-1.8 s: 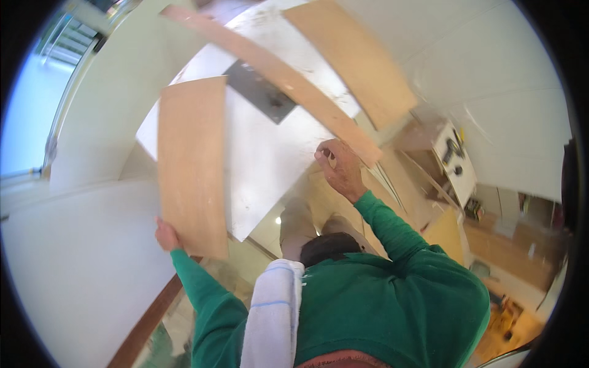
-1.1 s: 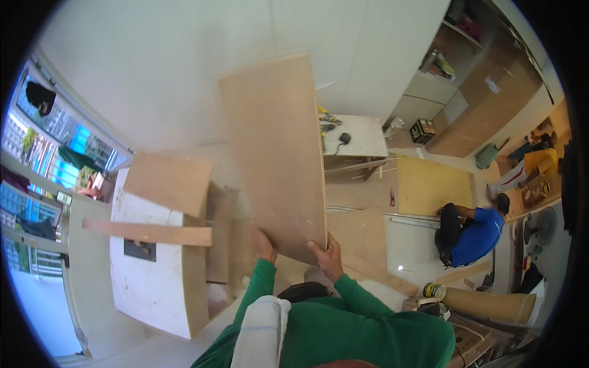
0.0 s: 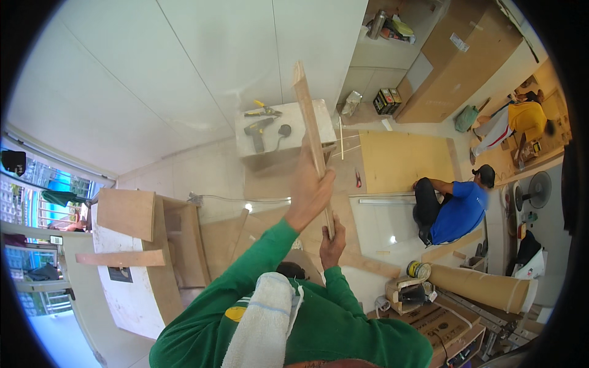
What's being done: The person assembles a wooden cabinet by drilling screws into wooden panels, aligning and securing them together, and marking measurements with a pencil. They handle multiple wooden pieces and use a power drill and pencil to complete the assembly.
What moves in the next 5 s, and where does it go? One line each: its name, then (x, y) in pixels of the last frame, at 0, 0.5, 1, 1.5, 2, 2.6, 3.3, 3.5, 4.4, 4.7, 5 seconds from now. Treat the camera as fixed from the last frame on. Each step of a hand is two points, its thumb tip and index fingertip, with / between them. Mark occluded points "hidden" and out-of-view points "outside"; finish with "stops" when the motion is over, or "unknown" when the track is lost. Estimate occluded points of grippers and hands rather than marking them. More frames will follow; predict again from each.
rectangular plywood panel: (314, 143) (325, 153) (322, 140) (308, 140) (303, 148) stops
rectangular plywood panel: (126, 213) (126, 213) (126, 213) (132, 204) (168, 192) (156, 308) (170, 340) (170, 342) (165, 338) (161, 323) (158, 314)
thin wood offcut strip: hidden hidden hidden hidden hidden hidden hidden (136, 245) (154, 248) hidden hidden
left hand: (335, 166)/(314, 133) (227, 235)/(229, 232) (163, 247)/(171, 243) (151, 216)/(152, 214) (224, 218)/(222, 205) (158, 344)/(157, 334) outside/(193, 367) outside/(193, 367) outside/(187, 363) (182, 358)/(181, 351) (189, 358)/(188, 351)
right hand: (325, 228)/(336, 215) (349, 175)/(349, 178) (343, 154)/(349, 157) (318, 169)/(318, 162) (208, 177)/(210, 170) (183, 254)/(182, 244) (139, 260)/(136, 251) (140, 255)/(137, 248) (173, 257)/(169, 248) (180, 298)/(185, 290) (163, 297)/(166, 295)

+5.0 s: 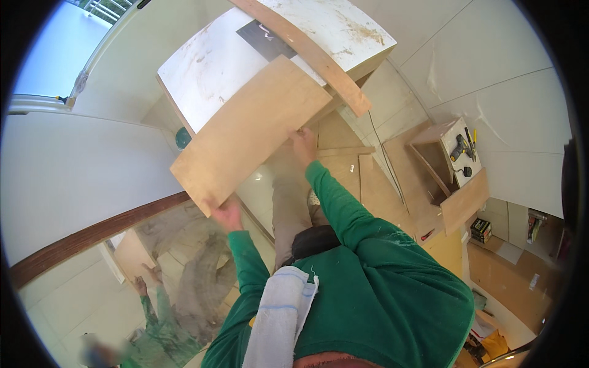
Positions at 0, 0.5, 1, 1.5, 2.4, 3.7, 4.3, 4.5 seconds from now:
rectangular plywood panel: (250, 129) (255, 119) (258, 109) (258, 106) (254, 103) (241, 93) (237, 88) (235, 86)
left hand: (202, 200)/(207, 189) (196, 177)/(190, 173) (189, 171)/(184, 166) (189, 170)/(182, 165) (187, 165)/(179, 160) (179, 153)/(172, 148) (175, 147)/(169, 143) (174, 145)/(167, 142)
right hand: (291, 126)/(290, 128) (304, 136)/(306, 120) (303, 128)/(288, 112) (304, 130)/(287, 111) (297, 123)/(283, 107) (285, 105)/(271, 90) (282, 100)/(266, 85) (282, 99)/(264, 83)

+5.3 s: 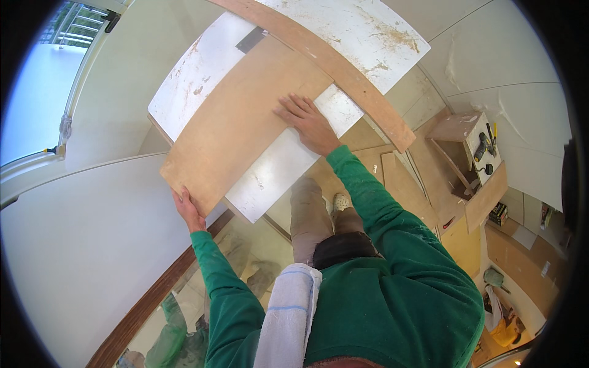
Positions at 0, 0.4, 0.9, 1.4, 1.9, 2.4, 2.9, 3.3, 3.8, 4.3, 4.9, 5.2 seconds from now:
rectangular plywood panel: (243, 119) (240, 115) (237, 112) (233, 109) (230, 106) (227, 105) (224, 102) (221, 100) (217, 98) (209, 93) (180, 113) (179, 116)
left hand: (183, 187)/(175, 182) (180, 184)/(174, 178) (177, 180)/(170, 175) (175, 177)/(168, 172) (171, 173)/(165, 168) (170, 171)/(164, 166) (168, 168)/(162, 164) (166, 166)/(160, 162) (164, 162)/(159, 158) (159, 156)/(155, 153) (150, 178)/(146, 175) (150, 179)/(145, 177)
right hand: (301, 122)/(276, 108) (297, 119)/(272, 104) (292, 115)/(268, 101) (289, 112)/(265, 98) (284, 111)/(259, 95) (281, 107)/(256, 93) (278, 104)/(253, 90) (276, 100)/(250, 87) (272, 96)/(246, 83) (265, 88)/(239, 76) (221, 102)/(201, 88) (220, 103)/(200, 88)

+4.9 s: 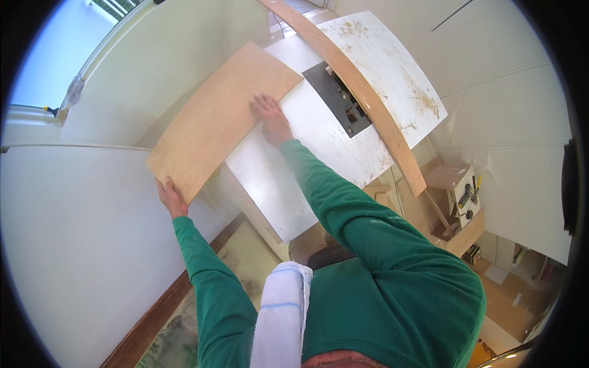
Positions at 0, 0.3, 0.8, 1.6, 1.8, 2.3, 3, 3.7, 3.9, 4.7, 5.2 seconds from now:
rectangular plywood panel: (221, 118) (219, 121) (219, 115) (206, 145) (212, 148) (407, 164) (456, 256) (460, 265) (457, 264) (436, 295) (420, 328)
left hand: (167, 177)/(160, 173) (167, 178)/(159, 174) (173, 177)/(174, 173) (171, 233)/(181, 222) (189, 252)/(194, 237) (304, 259)/(306, 235) (390, 229)/(384, 231) (398, 237)/(390, 250) (399, 232)/(391, 242) (446, 236)/(436, 232) (435, 239)/(428, 240)
right hand: (269, 121)/(253, 100) (268, 121)/(252, 100) (247, 126)/(239, 96) unknown

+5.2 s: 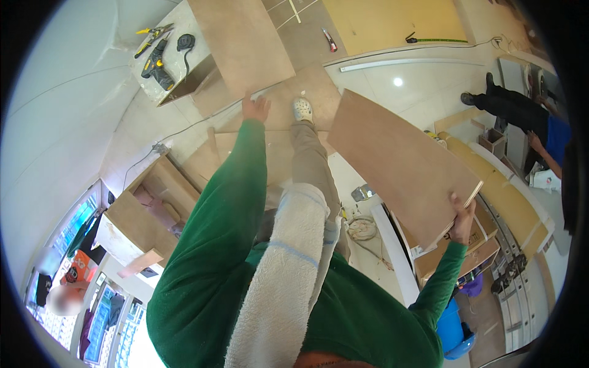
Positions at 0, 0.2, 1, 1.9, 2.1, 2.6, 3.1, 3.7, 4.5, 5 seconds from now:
rectangular plywood panel: (241, 39) (240, 36) (224, 33) (217, 22) (232, 30) (235, 22) (241, 30) (311, 95) (325, 114) (329, 112)
rectangular plywood panel: (403, 166) (401, 155) (365, 96) (344, 97) (341, 103) (350, 95) (360, 110) (370, 126) (352, 129) (359, 133)
left hand: (246, 91)/(255, 93) (246, 81)/(250, 79) (224, 92)/(223, 84) (219, 37)/(202, 12) (218, 1)/outside outside (230, 51)/(244, 38) (285, 91)/(307, 91) (295, 107)/(316, 108) (295, 111)/(315, 110)
right hand: (453, 195)/(457, 188) (433, 181)/(438, 175) (395, 96)/(395, 92) (378, 106)/(385, 102) (374, 115)/(384, 113) (374, 116)/(378, 119) (381, 120)/(391, 124) (382, 147)/(386, 138) (352, 142)/(351, 135) (354, 143)/(352, 137)

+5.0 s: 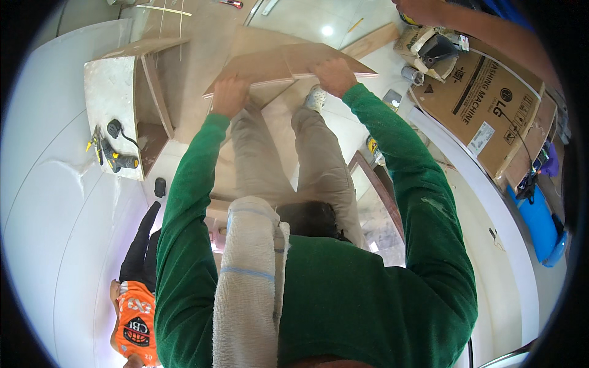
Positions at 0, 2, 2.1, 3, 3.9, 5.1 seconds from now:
rectangular plywood panel: (253, 75) (241, 74) (240, 73) (241, 72) (245, 67) (244, 60)
rectangular plywood panel: (318, 61) (317, 62) (319, 60) (324, 57) (328, 55) (328, 50)
left hand: (240, 94)/(257, 76) (291, 73)/(291, 62) (289, 73)/(289, 63) (288, 69)/(283, 59) (285, 66)/(288, 58) (289, 60)/(291, 52)

